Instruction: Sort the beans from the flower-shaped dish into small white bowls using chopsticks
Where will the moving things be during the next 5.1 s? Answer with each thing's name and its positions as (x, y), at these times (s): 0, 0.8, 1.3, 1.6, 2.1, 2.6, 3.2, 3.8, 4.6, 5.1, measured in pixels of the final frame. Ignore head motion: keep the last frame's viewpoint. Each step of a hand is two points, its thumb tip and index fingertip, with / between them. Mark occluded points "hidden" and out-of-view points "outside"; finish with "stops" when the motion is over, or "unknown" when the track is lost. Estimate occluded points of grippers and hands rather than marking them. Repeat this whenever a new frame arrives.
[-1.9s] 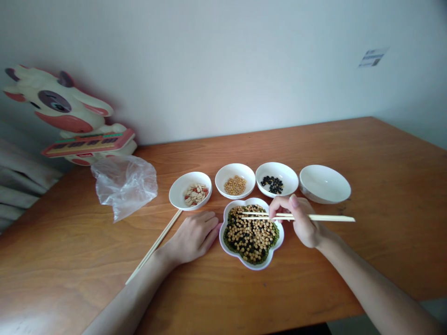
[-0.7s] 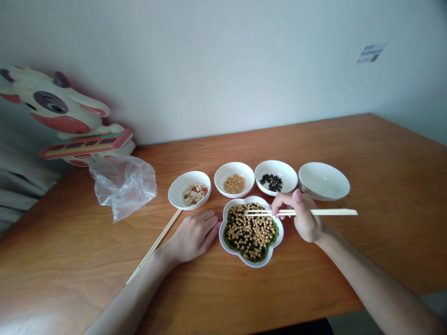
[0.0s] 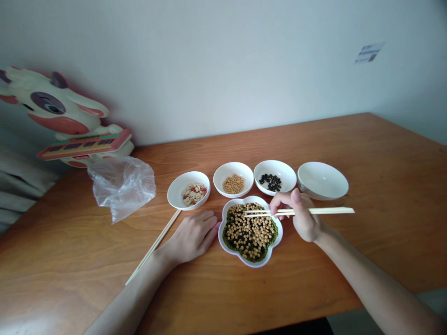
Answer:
pair of wooden chopsticks: (300, 212) (342, 208) (332, 203) (311, 208) (292, 218) (299, 217) (299, 199) (363, 234) (341, 252) (345, 253)
right hand: (293, 193)/(275, 219) (381, 186)/(310, 200) (360, 179)/(303, 196) (317, 185)/(283, 212) (289, 199)/(270, 225) (300, 198)/(271, 224) (318, 176)/(277, 194) (337, 211)/(312, 234) (341, 223)/(304, 244) (336, 226)/(302, 246)

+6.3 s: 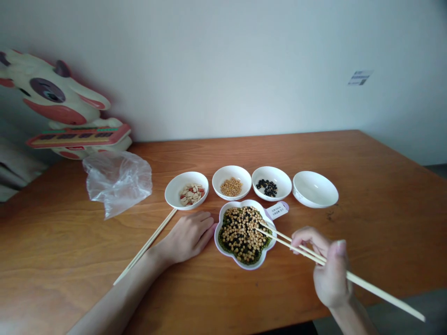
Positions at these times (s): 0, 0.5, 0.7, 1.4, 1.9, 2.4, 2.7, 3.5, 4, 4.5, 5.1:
pair of wooden chopsticks: (337, 270) (328, 267) (327, 268) (326, 265) (324, 263) (328, 264) (340, 268) (326, 200) (294, 226) (287, 235) (289, 232)
right hand: (342, 246)/(296, 253) (333, 244)/(291, 252) (331, 244)/(290, 251) (330, 240)/(289, 252) (330, 239)/(289, 251) (322, 236)/(290, 251) (346, 240)/(297, 250) (346, 178)/(304, 198) (296, 206)/(270, 233) (283, 219)/(263, 242) (293, 211)/(267, 239)

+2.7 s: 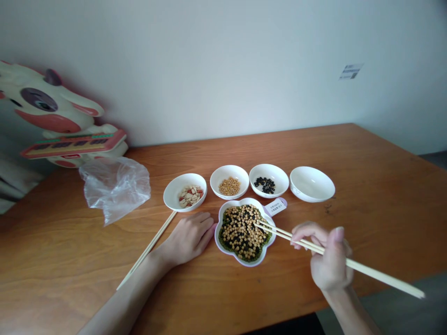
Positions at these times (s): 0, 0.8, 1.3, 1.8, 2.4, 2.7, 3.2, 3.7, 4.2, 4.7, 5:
pair of wooden chopsticks: (338, 259) (322, 194) (292, 221) (286, 230) (288, 226) (313, 198) (296, 197) (299, 210) (287, 220) stops
right hand: (343, 231)/(296, 244) (340, 171)/(300, 193) (293, 201)/(269, 229) (281, 214)/(263, 238) (291, 206)/(267, 235) (333, 174)/(286, 198) (304, 175)/(273, 203) (301, 188)/(276, 219) (282, 200)/(264, 228) stops

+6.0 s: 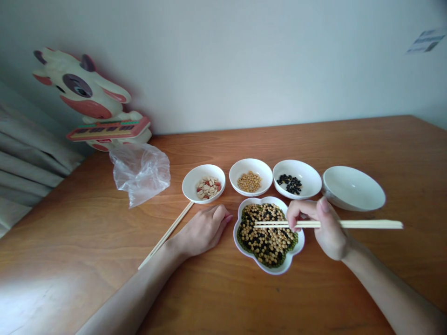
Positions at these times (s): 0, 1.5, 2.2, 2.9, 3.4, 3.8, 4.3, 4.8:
pair of wooden chopsticks: (328, 224) (314, 231) (315, 233) (315, 234) (312, 238) (312, 238) (336, 232) (347, 219)
right hand: (322, 202)/(295, 233) (307, 210)/(283, 240) (311, 213)/(285, 243) (315, 212)/(285, 242) (308, 218)/(281, 246) (305, 217)/(280, 245) (349, 205)/(300, 236) (365, 193)/(307, 210)

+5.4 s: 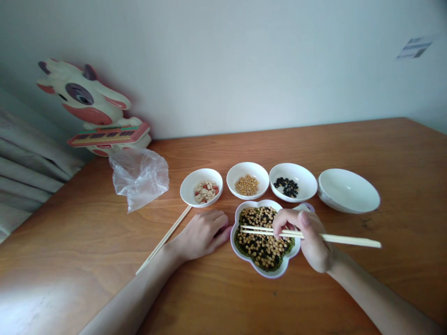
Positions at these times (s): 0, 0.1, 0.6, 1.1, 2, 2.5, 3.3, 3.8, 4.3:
pair of wooden chopsticks: (311, 236) (308, 236) (308, 234) (309, 236) (308, 241) (308, 239) (352, 231) (348, 214) (337, 229)
right hand: (299, 214)/(278, 241) (297, 214)/(277, 240) (302, 213)/(279, 240) (303, 215)/(277, 240) (302, 222)/(276, 244) (303, 221)/(277, 243) (384, 208)/(313, 224) (374, 191)/(311, 203) (338, 212)/(298, 227)

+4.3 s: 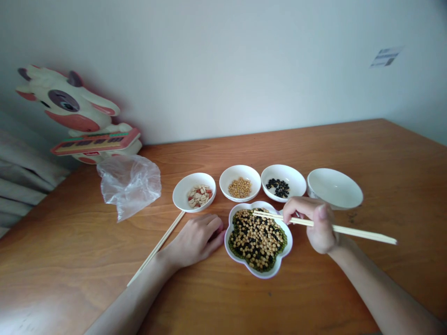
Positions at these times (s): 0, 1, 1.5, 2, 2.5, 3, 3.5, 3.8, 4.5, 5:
pair of wooden chopsticks: (323, 226) (310, 237) (303, 237) (320, 237) (330, 223) (307, 234) stops
right hand: (322, 210)/(289, 226) (301, 226)/(277, 231) (290, 224)/(273, 232) (326, 224)/(284, 232) (343, 202)/(293, 214) (297, 220)/(275, 231) stops

